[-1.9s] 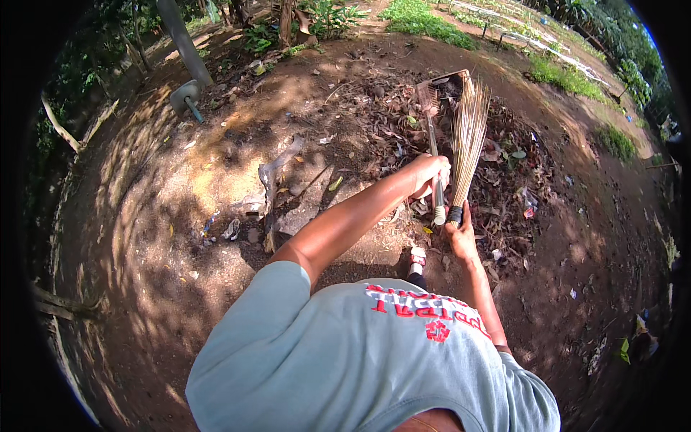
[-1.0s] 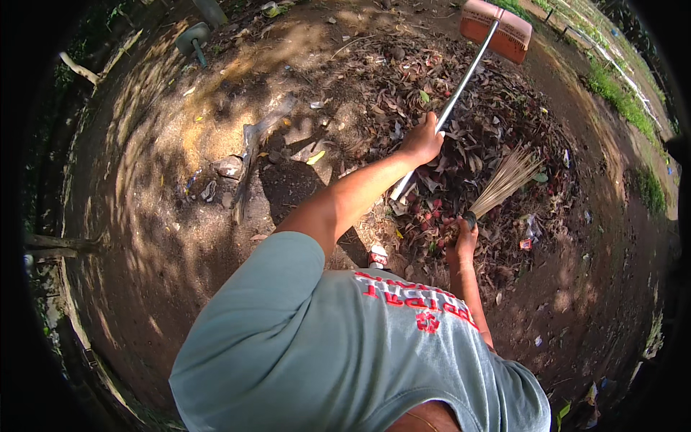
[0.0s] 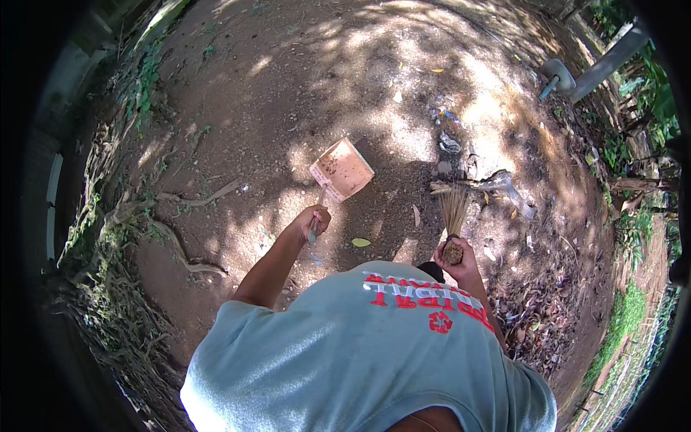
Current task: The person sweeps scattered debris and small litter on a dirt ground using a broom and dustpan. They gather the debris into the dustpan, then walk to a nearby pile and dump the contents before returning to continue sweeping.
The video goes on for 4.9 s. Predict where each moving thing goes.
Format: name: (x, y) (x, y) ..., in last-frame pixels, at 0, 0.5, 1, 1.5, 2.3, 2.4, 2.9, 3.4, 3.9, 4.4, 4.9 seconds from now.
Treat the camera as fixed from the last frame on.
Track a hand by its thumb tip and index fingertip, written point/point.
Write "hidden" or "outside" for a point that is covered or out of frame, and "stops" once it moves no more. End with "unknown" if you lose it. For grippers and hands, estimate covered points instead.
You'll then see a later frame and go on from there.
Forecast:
long-handled pink dustpan: (341, 171) (329, 69) (325, 31) (345, 24) (361, 14) (362, 15) (361, 17) (353, 18) (333, 15) (283, 25) (278, 32)
stick broom: (453, 218) (411, 110) (386, 53) (397, 38) (435, 27) (433, 28) (420, 23) (382, 19) (352, 13) (316, 21) (302, 23)
left hand: (326, 206)/(316, 209) (312, 102)/(306, 104) (308, 47)/(306, 46) (335, 28)/(335, 27) (337, 12)/(338, 14) (340, 13)/(342, 14) (349, 15)/(348, 14) (343, 19)/(342, 19) (320, 20)/(319, 20) (270, 32)/(271, 31) (263, 35)/(262, 35)
right hand: (455, 240)/(451, 241) (418, 128)/(413, 132) (388, 57)/(389, 61) (392, 44)/(395, 46) (423, 32)/(426, 34) (421, 33)/(424, 35) (416, 28)/(420, 32) (386, 21)/(392, 29) (357, 10)/(374, 18) (314, 25)/(320, 29) (298, 30)/(302, 31)

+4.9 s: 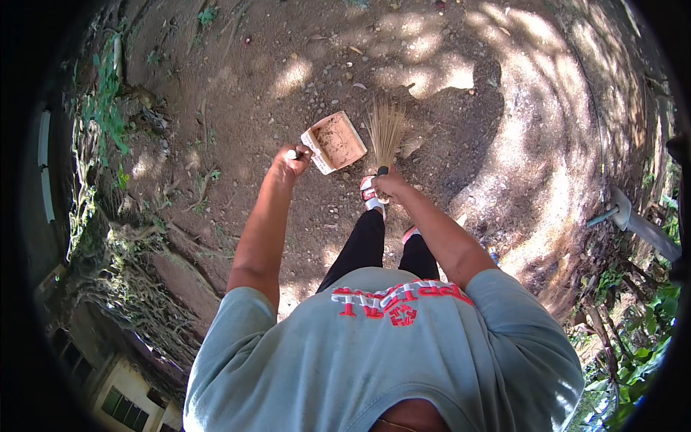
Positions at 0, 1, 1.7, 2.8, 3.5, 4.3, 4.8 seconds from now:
long-handled pink dustpan: (333, 143) (319, 146) (295, 126) (244, 130) (203, 169) (196, 139) (219, 56)
stick broom: (385, 140) (379, 164) (435, 96) (266, 115) (204, 164) (283, 55) (285, 29)
left hand: (300, 146)/(298, 146) (289, 152)/(295, 150) (241, 169)/(243, 170) (226, 155)/(224, 157) (196, 189)/(196, 189) (178, 178)/(177, 179) (191, 87)/(191, 87)
right hand: (375, 186)/(382, 175) (392, 212)/(396, 206) (433, 121)/(435, 122) (292, 139)/(297, 132) (222, 170)/(228, 167) (299, 76)/(309, 74) (311, 40)/(317, 41)

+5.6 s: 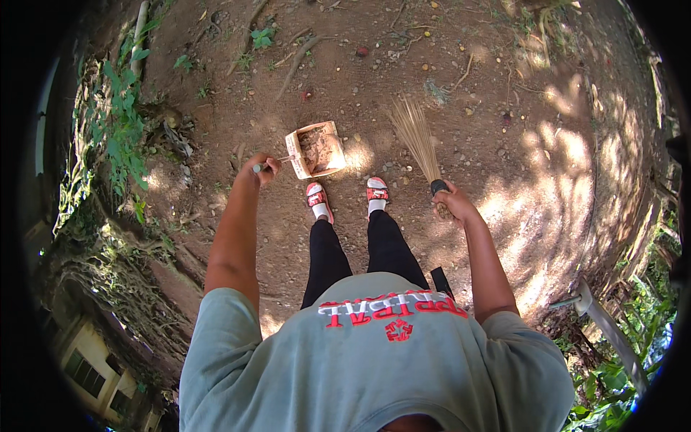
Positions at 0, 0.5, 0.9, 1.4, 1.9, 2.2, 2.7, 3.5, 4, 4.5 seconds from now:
long-handled pink dustpan: (315, 150) (302, 155) (287, 149) (279, 147) (293, 125) (341, 70) (362, 48) (356, 41) (351, 43) (345, 47)
stick broom: (420, 147) (369, 184) (370, 182) (352, 164) (456, 153) (496, 135) (478, 46) (491, 39) (481, 31) (468, 47)
left hand: (273, 156)/(271, 159) (260, 159)/(259, 161) (248, 154)/(248, 154) (253, 147)/(251, 147) (245, 128)/(246, 131) (280, 86)/(282, 87) (316, 53)/(323, 53) (313, 55)/(314, 54) (316, 48)/(323, 48) (318, 50)/(320, 50)
right hand: (428, 197)/(429, 184) (394, 247)/(405, 228) (362, 222)/(368, 212) (335, 194)/(343, 188) (444, 178)/(447, 178) (492, 141)/(490, 145) (490, 86)/(490, 82) (501, 71)/(504, 67) (491, 66)/(491, 59) (498, 93)/(498, 82)

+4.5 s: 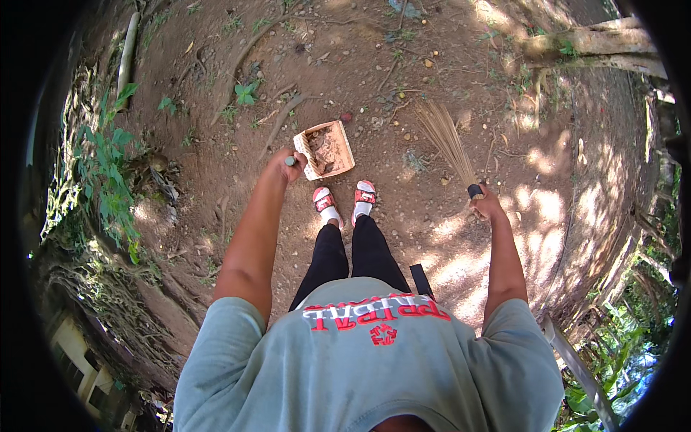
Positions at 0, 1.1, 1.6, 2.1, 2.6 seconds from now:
long-handled pink dustpan: (324, 150) (311, 148) (305, 153) (287, 161) (276, 165)
stick broom: (450, 149) (413, 129) (361, 175) (337, 180) (323, 184)
left hand: (296, 152)/(299, 152) (303, 152)/(306, 149) (283, 164)/(284, 162) (276, 188)/(275, 186) (279, 182)/(279, 181)
right hand: (468, 206)/(471, 189) (431, 181)/(440, 163) (398, 239)/(407, 212) (381, 229)/(389, 203) (380, 224)/(382, 200)

